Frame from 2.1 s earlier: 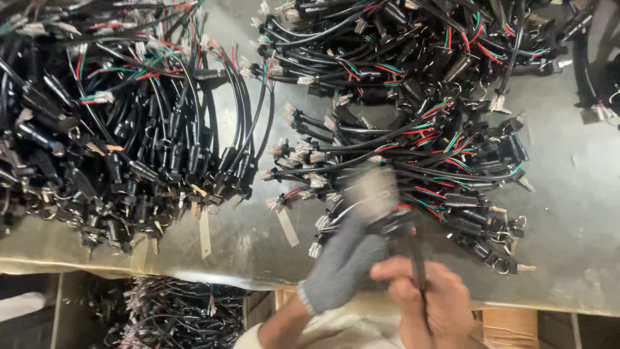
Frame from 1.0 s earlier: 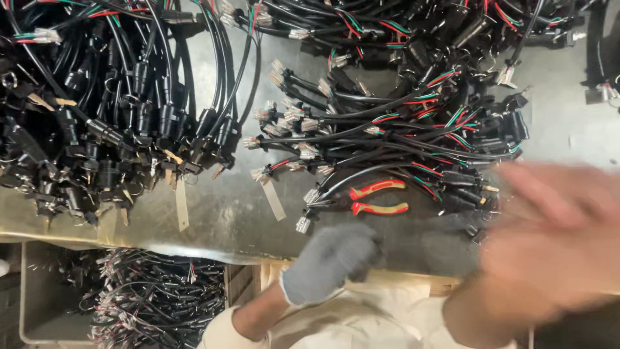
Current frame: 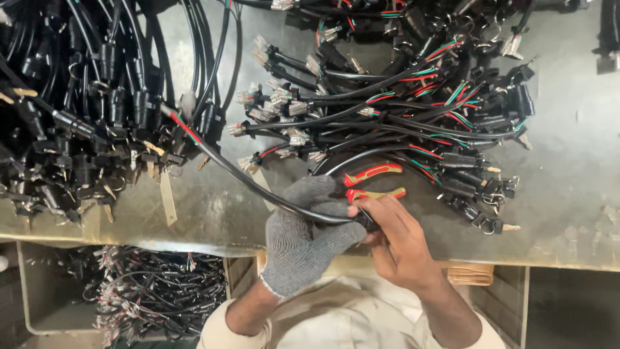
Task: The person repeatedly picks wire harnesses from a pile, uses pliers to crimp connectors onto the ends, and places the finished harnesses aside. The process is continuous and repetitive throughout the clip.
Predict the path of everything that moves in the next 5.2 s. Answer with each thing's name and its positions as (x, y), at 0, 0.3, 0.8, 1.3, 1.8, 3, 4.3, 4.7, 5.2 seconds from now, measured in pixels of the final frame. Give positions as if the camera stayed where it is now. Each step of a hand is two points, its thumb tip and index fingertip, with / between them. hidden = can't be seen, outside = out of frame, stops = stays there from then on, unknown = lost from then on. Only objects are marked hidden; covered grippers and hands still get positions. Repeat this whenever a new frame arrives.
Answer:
red and yellow pliers: (364, 184) (364, 184) (364, 184) (364, 184) (378, 191) (378, 221) (373, 196) (402, 196) (402, 196)
black key switch wire harness: (271, 197) (279, 166) (300, 195) (355, 129) (390, 134) (397, 146) (173, 109) (178, 72) (178, 72)
black key switch wire harness: hidden hidden hidden hidden hidden hidden hidden (436, 29) (533, 229)
left hand: (352, 233)/(335, 195) (355, 219)/(343, 189) (353, 264)/(367, 237) (347, 217)/(355, 183) (331, 217)/(344, 197) (346, 237)/(335, 197) (213, 158)/(156, 108) (347, 184)/(332, 134) (379, 221)/(390, 216)
right hand: (381, 235)/(364, 201) (364, 218)/(356, 205) (360, 252)/(340, 228) (365, 224)/(368, 191) (373, 210)/(386, 182) (369, 226)/(379, 214) (371, 201)/(385, 164) (441, 28)/(455, 16) (428, 215)/(421, 228)

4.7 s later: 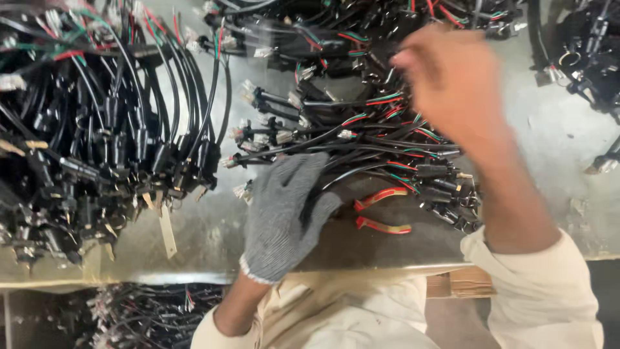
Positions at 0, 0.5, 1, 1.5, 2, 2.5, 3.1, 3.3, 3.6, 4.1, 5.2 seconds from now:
red and yellow pliers: (370, 212) (370, 212) (370, 212) (370, 212) (370, 212) (370, 212) (370, 212) (370, 212) (370, 212) (370, 212) (406, 212)
black key switch wire harness: (389, 63) (500, 220) (328, 219) (309, 205) (464, 265) (313, 148) (271, 228) (273, 202) (276, 176) (309, 236) (386, 159)
left hand: (333, 200)/(315, 156) (367, 232)/(377, 227) (267, 185)/(298, 174) (308, 216)/(324, 206) (417, 291)/(412, 272) (322, 207)/(333, 190) (351, 236)/(339, 210) (348, 238)/(336, 204) (352, 227)/(336, 187) (346, 268)/(349, 255) (331, 234)/(349, 219)
right hand: (393, 62)/(403, 52) (410, 221)/(403, 232) (339, 250)/(351, 247) (375, 230)/(370, 202) outside/(579, 250) (353, 224)/(337, 211) (363, 235)/(357, 204) (360, 240)/(359, 208) (356, 225)/(349, 225) (350, 263)/(327, 249) (378, 226)/(372, 201)

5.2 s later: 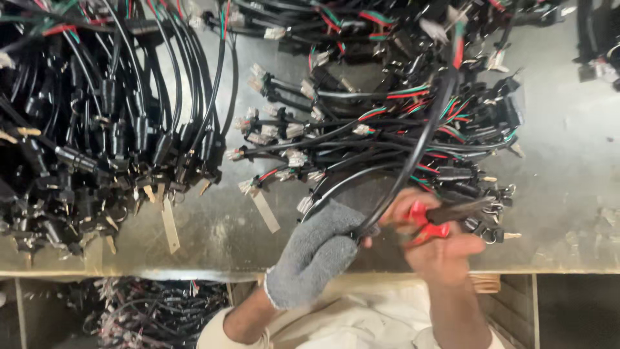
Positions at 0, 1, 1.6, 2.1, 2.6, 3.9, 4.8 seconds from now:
red and yellow pliers: (428, 221) (378, 236) (380, 246) (385, 249) (391, 244) (394, 228) (394, 228)
black key switch wire harness: (412, 165) (398, 167) (412, 184) (419, 247) (420, 224) (102, 100) (102, 100)
black key switch wire harness: (366, 96) (366, 96) (366, 96) (366, 96) (366, 96) (369, 75) (337, 286)
left hand: (343, 241)/(363, 223) (353, 252)/(341, 209) (356, 270)/(353, 215) (361, 291)/(369, 230) (365, 270)/(365, 217) (335, 221)/(318, 185) (366, 215)/(378, 195)
right hand: (391, 227)/(386, 201) (364, 245)/(368, 216) (357, 248)/(370, 231) (354, 250)/(377, 234) (366, 237)/(383, 230) (405, 89)/(415, 77) (335, 297)/(320, 272)

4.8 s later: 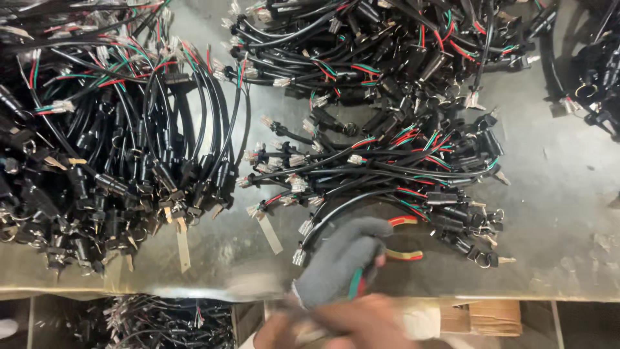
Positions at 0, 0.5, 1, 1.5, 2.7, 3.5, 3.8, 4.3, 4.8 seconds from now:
black key switch wire harness: (334, 305) (362, 258) (377, 287) (386, 274) (400, 305) (271, 239) (281, 267) (289, 235) (293, 217)
left hand: (363, 240)/(375, 221) (337, 251)/(360, 240) (365, 298)/(376, 271) (373, 270)/(370, 247) (399, 313)/(423, 304) (355, 258)/(349, 229) (357, 269)/(342, 231) (362, 267)/(349, 220) (366, 272)/(368, 238)
right hand: (331, 313)/(318, 289) (356, 282)/(355, 269) (373, 306)/(377, 276) (374, 289)/(379, 249) (408, 317)/(395, 292) (372, 265)/(371, 244) (376, 260)/(367, 234) (374, 268)/(369, 241) (373, 272)/(365, 267)

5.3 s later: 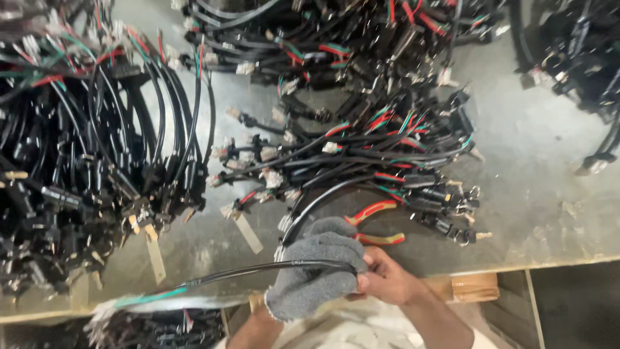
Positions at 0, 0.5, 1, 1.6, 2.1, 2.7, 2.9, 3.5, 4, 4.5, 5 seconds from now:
red and yellow pliers: (366, 226) (355, 231) (405, 234) (359, 248) (354, 250) (343, 245) (352, 257) (350, 213) stops
black key switch wire harness: (262, 268) (304, 171) (360, 166) (370, 206) (349, 172) (359, 180) (370, 217) (71, 140) stops
black key switch wire harness: hidden hidden hidden hidden hidden hidden hidden (394, 155) (479, 256) (332, 280) (327, 238)
left hand: (351, 290)/(357, 271) (317, 236)/(324, 211) (321, 254)/(339, 238) (332, 271)/(323, 221) (328, 267)/(313, 228) (318, 272)/(307, 224) (321, 292)/(325, 240) (177, 196)/(121, 166) (405, 263)/(395, 203) (365, 245)/(375, 224) (317, 269)/(334, 245)
right hand: (363, 284)/(343, 268) (341, 267)/(360, 217) (384, 246)/(374, 226) (352, 247)/(353, 225) (355, 257)/(358, 239) (337, 256)/(346, 238) (340, 259)/(342, 235) (371, 177)/(387, 157) outside/(550, 242) (338, 303)/(339, 295) (345, 260)/(349, 230)

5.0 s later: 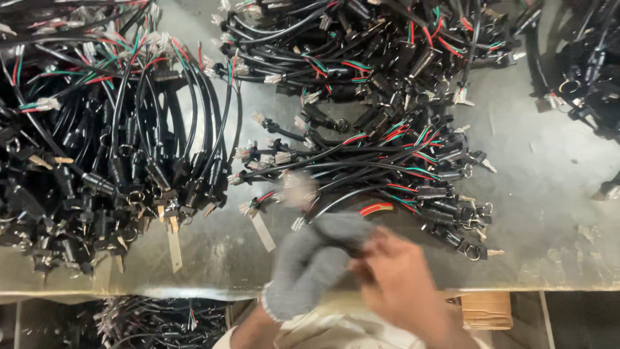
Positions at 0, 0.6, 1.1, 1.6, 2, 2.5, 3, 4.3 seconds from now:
black key switch wire harness: (339, 242) (421, 307) (316, 213) (261, 243) (263, 238) (267, 240) (273, 215) (297, 177)
left hand: (329, 269)/(346, 248) outside/(426, 317) (321, 235)/(329, 213) (337, 266)/(323, 230) (347, 256)/(322, 233) (348, 267)/(337, 243) (344, 256)/(338, 234) (322, 242)/(329, 221)
right hand: (355, 266)/(361, 237) (541, 332)/(500, 263) (338, 250)/(337, 222) (352, 252)/(344, 227) (368, 260)/(352, 229) (351, 261)/(347, 237) (354, 255)/(348, 237) (336, 281)/(357, 224)

